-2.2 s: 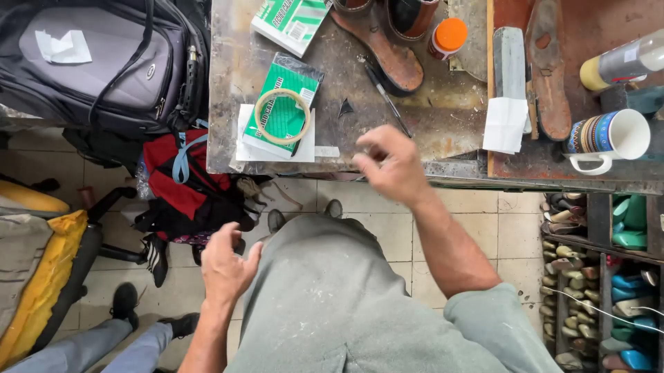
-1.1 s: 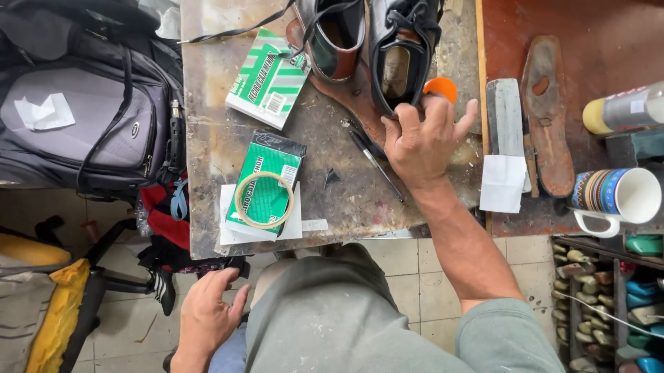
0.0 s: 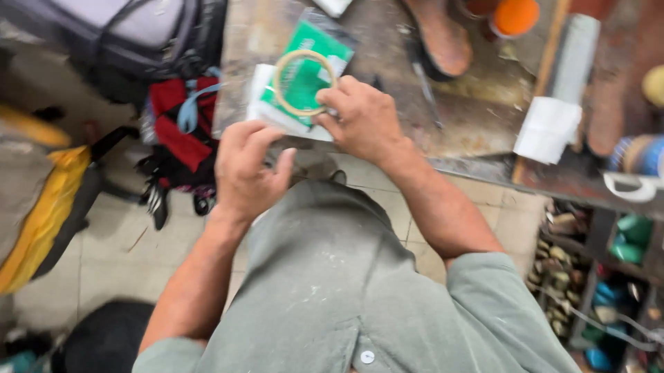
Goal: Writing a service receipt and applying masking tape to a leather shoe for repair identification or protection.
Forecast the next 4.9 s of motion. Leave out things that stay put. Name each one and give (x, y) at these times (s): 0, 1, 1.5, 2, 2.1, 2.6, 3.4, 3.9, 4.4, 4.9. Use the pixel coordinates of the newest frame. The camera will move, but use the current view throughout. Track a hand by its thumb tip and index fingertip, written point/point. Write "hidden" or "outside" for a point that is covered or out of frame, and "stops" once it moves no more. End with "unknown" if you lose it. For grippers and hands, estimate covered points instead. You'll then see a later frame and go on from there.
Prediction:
masking tape roll: (305, 83) (486, 102) stops
green receipt book with carbon sheet: (309, 73) (308, 69) (287, 94) (259, 128) (265, 124) (272, 117) (260, 116) (264, 126) (265, 123) (267, 106)
black ballpoint pen: (423, 85) (423, 80) (448, 132) (285, 154) (290, 151) (365, 95) (260, 178) (340, 131) (360, 84) (475, 135)
left hand: (292, 147)/(280, 133) (308, 115)/(292, 94) (266, 121)/(227, 101) (216, 189)/(223, 153) (227, 168)/(231, 160) (226, 163)/(228, 156) (240, 172)/(234, 171) (236, 163)/(235, 162) (214, 171)/(156, 153) (295, 133)/(272, 119)
right hand: (314, 114)/(317, 100) (436, 116)/(437, 97) (411, 125)/(407, 121) (234, 172)/(248, 146) (236, 168)/(250, 145) (330, 77)/(358, 66) (226, 184)/(239, 163) (284, 97)/(298, 92) (327, 72)/(343, 59) (448, 128)/(475, 111)

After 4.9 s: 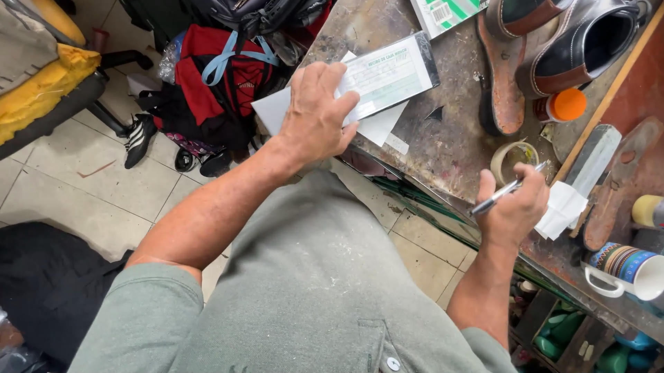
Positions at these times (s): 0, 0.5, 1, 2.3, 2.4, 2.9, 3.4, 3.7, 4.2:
masking tape roll: (515, 164) (507, 175) (396, 136) (398, 116) (398, 117) (398, 116) (397, 114) (400, 113) (391, 123)
black ballpoint pen: (508, 189) (510, 231) (447, 140) (451, 150) (472, 155) (482, 149) (478, 142) (497, 137) (446, 104)
left hand: (356, 123)/(346, 101) (356, 119)/(348, 121) (370, 147)/(377, 125) (392, 141)/(391, 119) (390, 139)/(391, 117) (392, 138)/(391, 115) (392, 135)/(391, 115) (391, 135)/(390, 115) (389, 147)/(397, 136)
right hand: (487, 174)/(517, 168) (502, 197)/(515, 200) (415, 142)/(423, 129) (433, 121)/(441, 125) (452, 132)/(455, 133) (416, 121)/(421, 130) (409, 121)/(418, 126) (424, 123)/(434, 125) (434, 160)/(451, 121)

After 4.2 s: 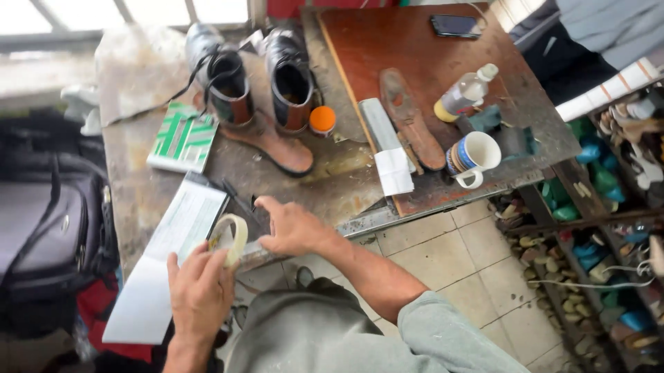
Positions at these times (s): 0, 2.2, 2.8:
masking tape roll: (228, 240) hidden (249, 237)
right hand: (264, 241)/(256, 203) (572, 109)/(579, 70) (380, 369)/(382, 350)

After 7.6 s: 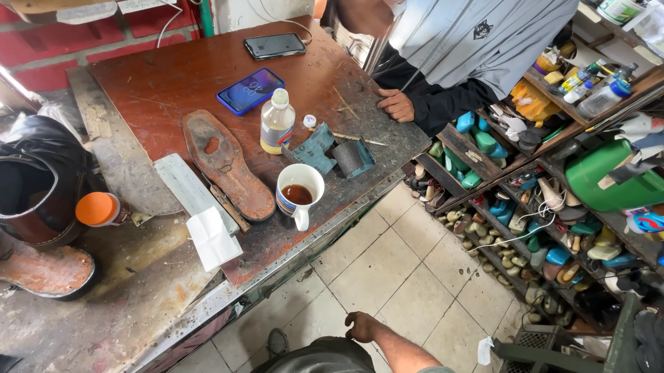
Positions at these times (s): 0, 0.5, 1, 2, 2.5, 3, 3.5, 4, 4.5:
blue patterned mug: (299, 193) (299, 193) (299, 193) (299, 193) (299, 193) (295, 190) (296, 184) (295, 179) (300, 180)
right hand: (346, 335)/(346, 325) (347, 338)/(347, 327) (337, 333)/(336, 320) outside (282, 240)/(309, 226) (292, 220)/(290, 232) (297, 214)/(290, 222) (301, 208)/(292, 217) (309, 209)/(310, 210)

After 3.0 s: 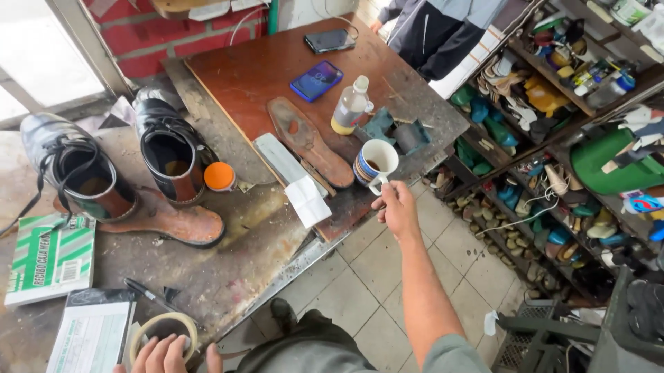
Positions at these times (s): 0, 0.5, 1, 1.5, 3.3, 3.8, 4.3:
masking tape roll: (164, 339) (164, 340) (164, 339) (165, 341) hidden hidden (173, 326)
right hand: (385, 186)/(381, 196) (384, 182)/(377, 189) (384, 178)/(375, 185) (390, 179)/(384, 181) (418, 137)/(424, 130) (384, 179)/(380, 183) (390, 177)/(385, 191)

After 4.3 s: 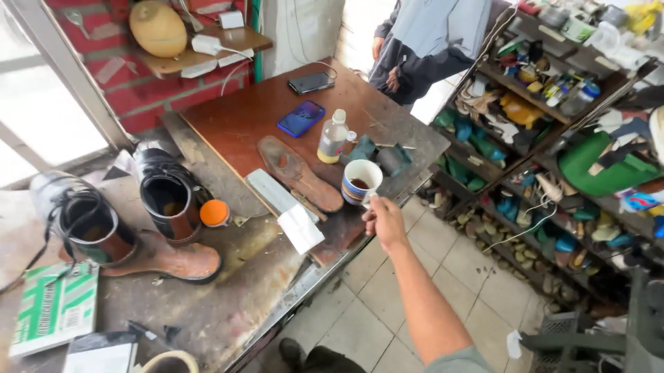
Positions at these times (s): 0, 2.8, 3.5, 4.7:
blue patterned mug: (361, 183) (431, 284) (356, 169) (328, 187)
left hand: (195, 314)/(165, 312) (211, 367)/(190, 367) (213, 369)/(194, 372) outside
right hand: (374, 194)/(371, 208) (500, 272)/(463, 247) (377, 182)/(368, 191) (180, 332)/(174, 325)

